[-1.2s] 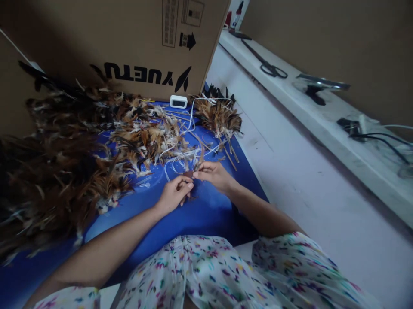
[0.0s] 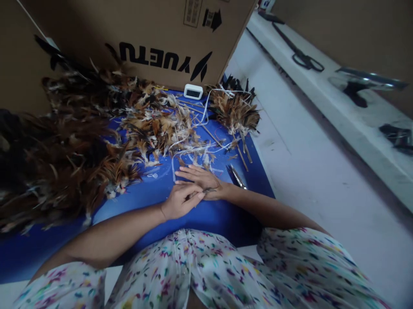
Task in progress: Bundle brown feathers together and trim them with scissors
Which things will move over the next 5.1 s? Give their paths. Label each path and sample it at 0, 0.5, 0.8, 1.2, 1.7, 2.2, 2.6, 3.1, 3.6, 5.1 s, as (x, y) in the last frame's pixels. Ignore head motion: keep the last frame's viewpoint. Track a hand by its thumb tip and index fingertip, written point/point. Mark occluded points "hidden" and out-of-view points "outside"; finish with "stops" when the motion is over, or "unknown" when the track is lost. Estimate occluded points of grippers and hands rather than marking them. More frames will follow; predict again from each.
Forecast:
thin brown feather-wrapped stick: (213, 190) (220, 188) (217, 188) (220, 202) (222, 197) (216, 199) (216, 197) (216, 196) (213, 195) (223, 195)
short white string: (173, 168) (176, 163) (182, 163) hidden hidden hidden hidden hidden hidden (183, 162)
right hand: (189, 198)/(178, 182) (185, 161)/(180, 151) (191, 157)/(186, 154) (169, 183)/(162, 179) (170, 170)/(163, 160) (150, 160)/(153, 158) (151, 156)/(152, 159) (153, 146)/(153, 142) (149, 146)/(152, 145) (184, 166)/(180, 165)

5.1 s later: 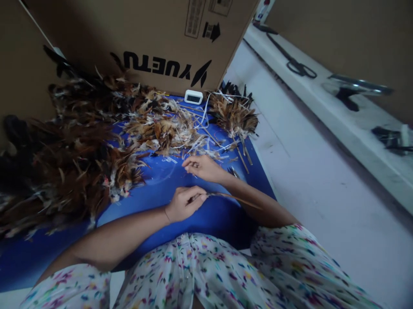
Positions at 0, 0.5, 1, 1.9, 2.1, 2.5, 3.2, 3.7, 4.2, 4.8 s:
thin brown feather-wrapped stick: (226, 197) (208, 183) (190, 161) (190, 160) (191, 159) (198, 163) (205, 165) (185, 158) (148, 152) (157, 150)
large black-handled scissors: (234, 177) (234, 177) (262, 208) (249, 188) (249, 187) (243, 185) stops
short white string: (187, 165) (192, 173) (195, 174) (196, 173) (196, 173) (193, 170) (192, 165) (193, 167) hidden hidden
small white binding strip: hidden hidden hidden hidden hidden hidden hidden hidden (173, 159) (177, 168)
left hand: (206, 196)/(206, 200) (202, 188)/(202, 191) (192, 170)/(190, 173) (191, 169)/(190, 172) (191, 168)/(189, 171) (194, 171)/(191, 176) (198, 175)/(194, 176) (188, 165)/(180, 166) (153, 158)/(148, 161) (162, 158)/(158, 161)
right hand: (187, 169)/(183, 168) (209, 180)/(204, 175) (226, 185)/(222, 179) (230, 174)/(222, 168) (226, 171)/(221, 166) (195, 171)/(195, 170) (197, 172)/(198, 175) (202, 168)/(197, 170) (175, 163)/(171, 162) (174, 161)/(175, 164)

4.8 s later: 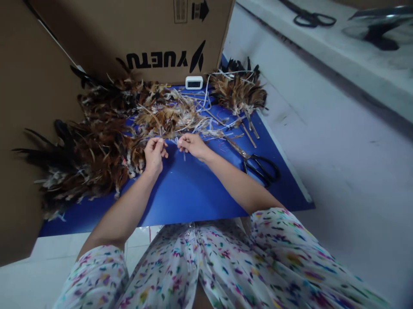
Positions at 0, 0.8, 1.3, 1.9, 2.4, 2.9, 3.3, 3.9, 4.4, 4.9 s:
thin brown feather-wrapped stick: (160, 131) (185, 141) (184, 140) (184, 139) (186, 139) (186, 139) (185, 141) (190, 146) (187, 143) (187, 140)
left hand: (165, 138)/(162, 142) (184, 150)/(180, 151) (182, 150)/(179, 152) (182, 149)/(178, 151) (182, 150)/(179, 151) (181, 151)/(178, 152) (181, 150)/(178, 152) (185, 153)/(182, 154) (181, 152)/(179, 153) (180, 151)/(178, 152)
right hand: (178, 142)/(179, 145) (182, 154)/(184, 147) (183, 155)/(185, 148) (181, 154)/(183, 149) (182, 153)/(186, 147) (184, 152)/(188, 147) (185, 154)/(183, 152) stops

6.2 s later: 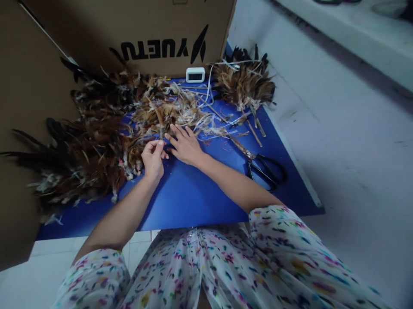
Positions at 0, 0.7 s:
loose clump of brown and white feathers: (181, 121) (181, 138)
right hand: (170, 149)/(166, 136) (178, 161)/(176, 157)

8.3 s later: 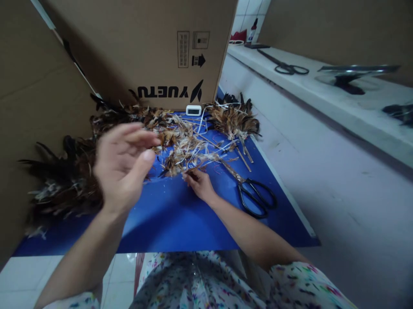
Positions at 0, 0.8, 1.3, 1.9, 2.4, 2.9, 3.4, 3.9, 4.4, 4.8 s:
thin brown feather-wrapped stick: (192, 175) (191, 173) (168, 159) (149, 154) (166, 161) (158, 158) (150, 154) (168, 162) (180, 166) (185, 171)
loose clump of brown and white feathers: (178, 160) (178, 160) (178, 160) (175, 160) (179, 155) (183, 150) stops
small brown feather: hidden hidden hidden hidden hidden hidden (170, 168) (187, 169) (189, 167) (186, 171)
left hand: (153, 154)/(133, 129) (187, 174)/(185, 181) (170, 164)/(168, 169) (153, 157)/(152, 161) (170, 163)/(166, 167) (163, 158)/(160, 162) (156, 156)/(154, 160) (170, 164)/(167, 167) (178, 171)/(175, 172) (184, 177)/(180, 179)
right hand: (184, 175)/(184, 178) (184, 173)/(184, 175) (190, 168)/(187, 171) (172, 158)/(171, 159) (180, 149)/(178, 146) (167, 149)/(163, 148) (175, 168)/(173, 171) (186, 171)/(189, 166) (191, 165)/(194, 167) (185, 171)/(188, 172)

